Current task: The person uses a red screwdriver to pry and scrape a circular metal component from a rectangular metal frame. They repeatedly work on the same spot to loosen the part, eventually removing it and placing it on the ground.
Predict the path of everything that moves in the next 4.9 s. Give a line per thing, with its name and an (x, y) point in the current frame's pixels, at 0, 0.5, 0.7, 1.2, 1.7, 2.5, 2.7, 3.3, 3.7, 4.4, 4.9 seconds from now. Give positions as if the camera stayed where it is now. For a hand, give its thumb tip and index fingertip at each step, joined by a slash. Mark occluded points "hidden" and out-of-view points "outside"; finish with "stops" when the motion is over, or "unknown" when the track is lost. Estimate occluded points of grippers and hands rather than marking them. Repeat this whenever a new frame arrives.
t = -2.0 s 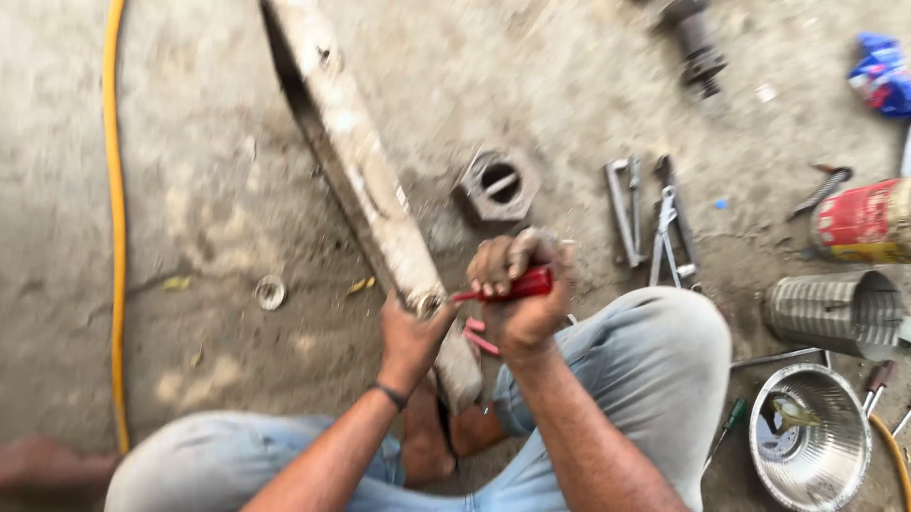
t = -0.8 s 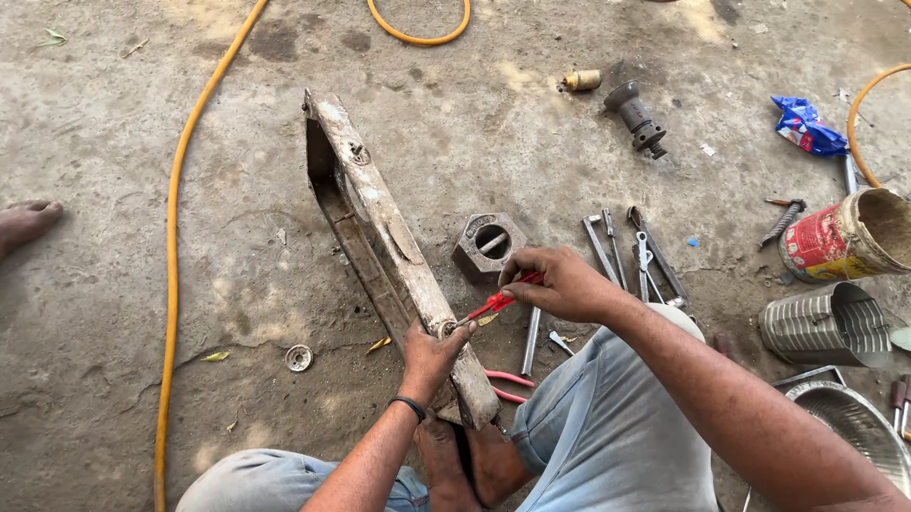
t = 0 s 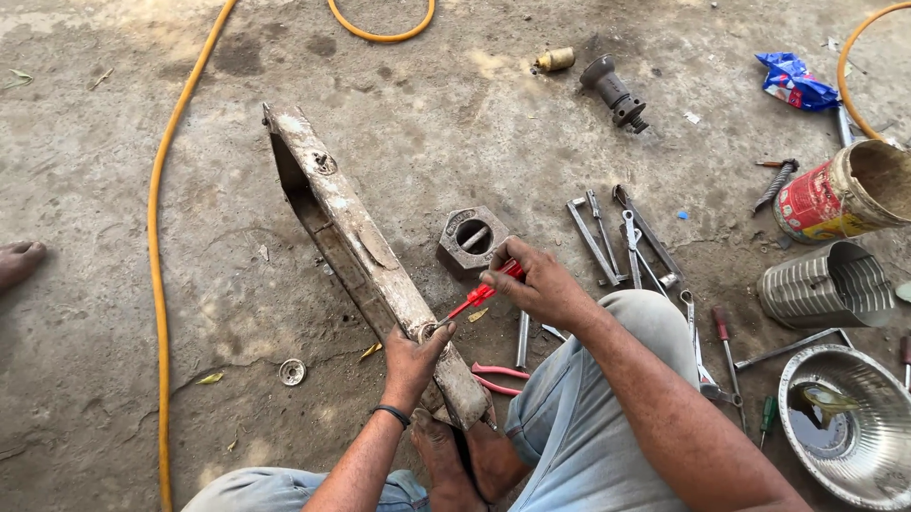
red screwdriver: (480, 294) (477, 293) (481, 297) (483, 295) (484, 290) (489, 281) (489, 276) (484, 289) (486, 288) (481, 279) (484, 278)
left hand: (451, 327)/(433, 325) (450, 326)/(432, 322) (450, 328)/(433, 325) (452, 328)/(432, 324) (455, 327)/(436, 322) (431, 342)/(403, 337) (420, 328)/(410, 316) (431, 328)/(436, 319) (424, 329)/(429, 324) (420, 319)/(432, 311) (422, 320)/(435, 312)
right hand: (487, 283)/(492, 271) (486, 287)/(486, 269) (488, 285)/(491, 269) (491, 283)/(494, 277) (491, 282)/(497, 265) (503, 274)/(504, 256) (499, 272)/(497, 253) (492, 282)/(491, 265) (500, 273)/(504, 264) (485, 263)/(498, 257) (486, 260)/(502, 255)

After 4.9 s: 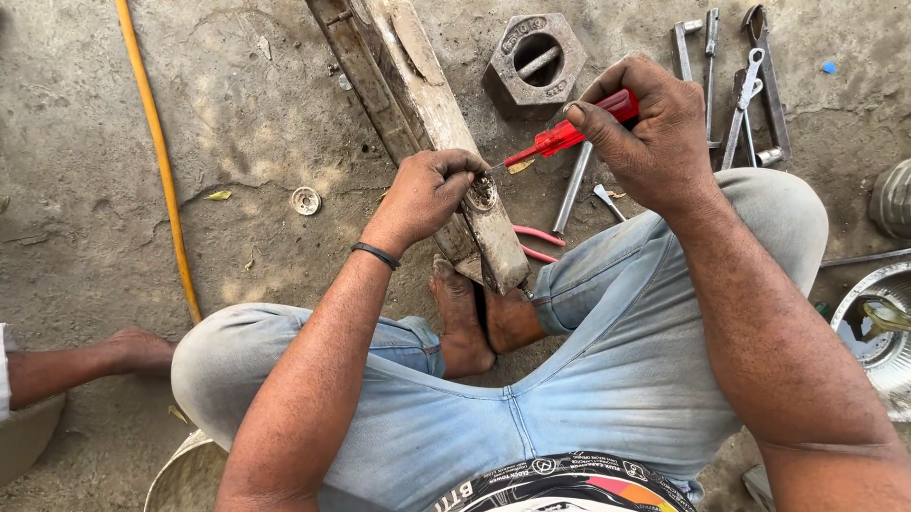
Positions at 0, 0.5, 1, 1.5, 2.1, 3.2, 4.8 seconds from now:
right hand: (569, 112)/(593, 109) (574, 138)/(581, 115) (588, 140)/(588, 114) (589, 130)/(591, 103) (600, 119)/(591, 109) (598, 99)/(601, 100) (594, 105)/(599, 101)

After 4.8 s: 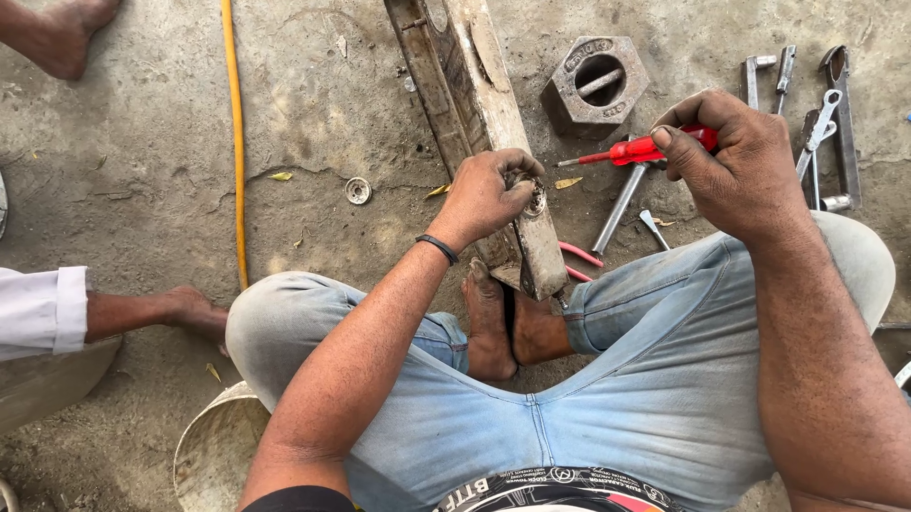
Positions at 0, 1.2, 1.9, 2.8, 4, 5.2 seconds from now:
red screwdriver: (635, 151) hidden (619, 131) (611, 223) (594, 195) (592, 227)
rusty rectangular metal frame: (470, 74) (396, 226) (396, 226) (476, 116) (470, 127) (475, 134)
left hand: (526, 187)/(532, 178) (225, 326)/(213, 324) (252, 308)/(228, 295) (537, 212)/(505, 185) (544, 214)/(514, 202) (546, 228)/(518, 203)

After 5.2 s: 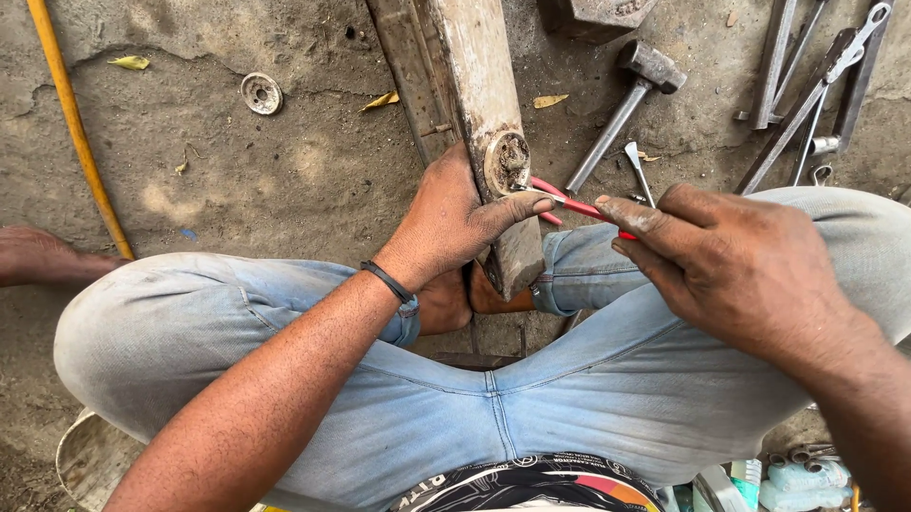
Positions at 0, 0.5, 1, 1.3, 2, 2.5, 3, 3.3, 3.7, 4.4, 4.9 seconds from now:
red screwdriver: (605, 216) (613, 211) (602, 230) (600, 232) (586, 225) (576, 243) (563, 251) (582, 251) (619, 258) (620, 211) (612, 205)
rusty rectangular metal frame: (458, 51) (463, 55) (461, 56) (460, 58) (463, 69) (459, 75) (458, 84) (466, 81) (467, 70) (453, 42) (447, 35)
left hand: (542, 206)/(505, 152) (543, 205)/(500, 154) (545, 210)/(509, 154) (546, 214)/(510, 156) (547, 216)/(508, 153) (546, 181)/(512, 145) (537, 183)/(508, 141) (543, 183)/(520, 140) (536, 201)/(502, 155) (538, 190)/(510, 154) (538, 185)/(509, 151)
right hand: (626, 254)/(616, 211) (625, 245)/(619, 201) (617, 270)/(604, 219) (615, 273)/(605, 224) (611, 275)/(607, 229) (604, 310)/(588, 237) (577, 322)/(568, 256) (601, 291)/(608, 253) (625, 286)/(620, 242) (625, 239)/(626, 208) (655, 236)/(617, 210)

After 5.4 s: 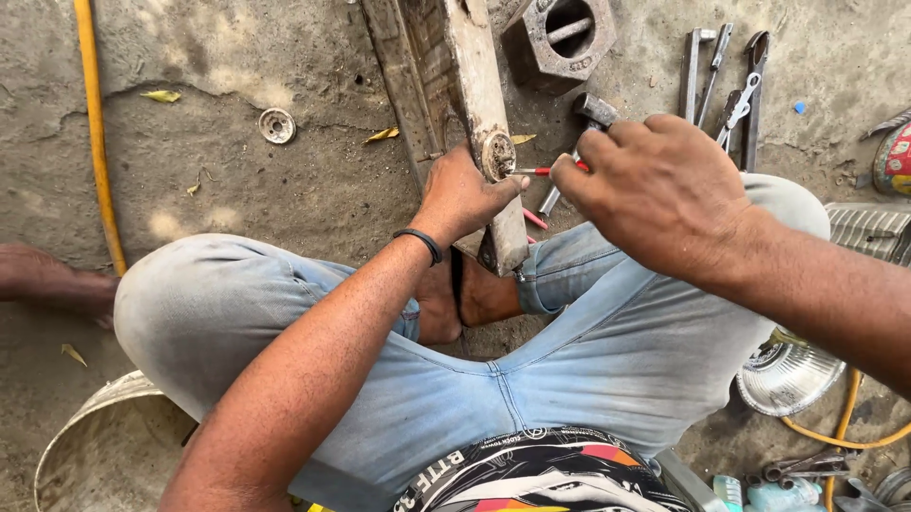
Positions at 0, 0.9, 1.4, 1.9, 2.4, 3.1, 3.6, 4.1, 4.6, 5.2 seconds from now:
red screwdriver: (576, 168) (593, 166) (591, 172) (603, 168) (619, 147) (624, 155) (608, 166) (601, 165) (606, 164) (607, 170)
rusty rectangular metal frame: (453, 54) (455, 66) (450, 60) (445, 19) outside (437, 6) (440, 5) (441, 14) stops
left hand: (524, 182)/(492, 156) (527, 182)/(495, 155) (526, 183)/(495, 157) (527, 180)/(497, 169) (525, 186)/(498, 180) (516, 172)/(489, 165) (519, 170)/(496, 159) (520, 176)/(493, 158) (518, 175)/(493, 163) (516, 177)/(493, 166)
right hand: (594, 184)/(593, 170) (603, 178)/(604, 158) (591, 184)/(587, 165) (604, 117)/(605, 118) (660, 70)/(639, 94) (638, 147)/(685, 140) (617, 150)/(661, 146) (619, 151)/(659, 149) (631, 155)/(643, 147) (633, 158)/(646, 136)

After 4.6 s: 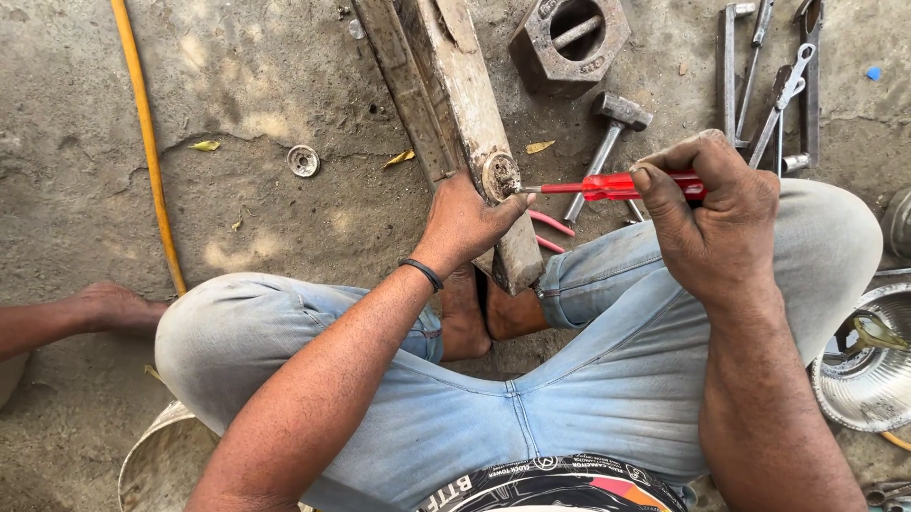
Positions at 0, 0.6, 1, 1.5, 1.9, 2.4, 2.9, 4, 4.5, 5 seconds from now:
rusty rectangular metal frame: (440, 57) (441, 56) (439, 55) (445, 56) (447, 58) (446, 37) (419, 39) (441, 39) stops
left hand: (530, 198)/(508, 185) (529, 200)/(507, 189) (529, 198)/(508, 187) (532, 198)/(502, 180) (532, 198)/(504, 179) (528, 198)/(496, 180) (520, 209)/(497, 198) (523, 191)/(497, 170) stops
right hand: (632, 177)/(644, 168) (638, 179)/(650, 155) (631, 183)/(649, 169) (638, 175)/(660, 151) (629, 191)/(650, 167) (635, 179)/(651, 147) (618, 188)/(638, 167) (625, 186)/(657, 150) (624, 189)/(640, 169) (624, 182)/(652, 170)

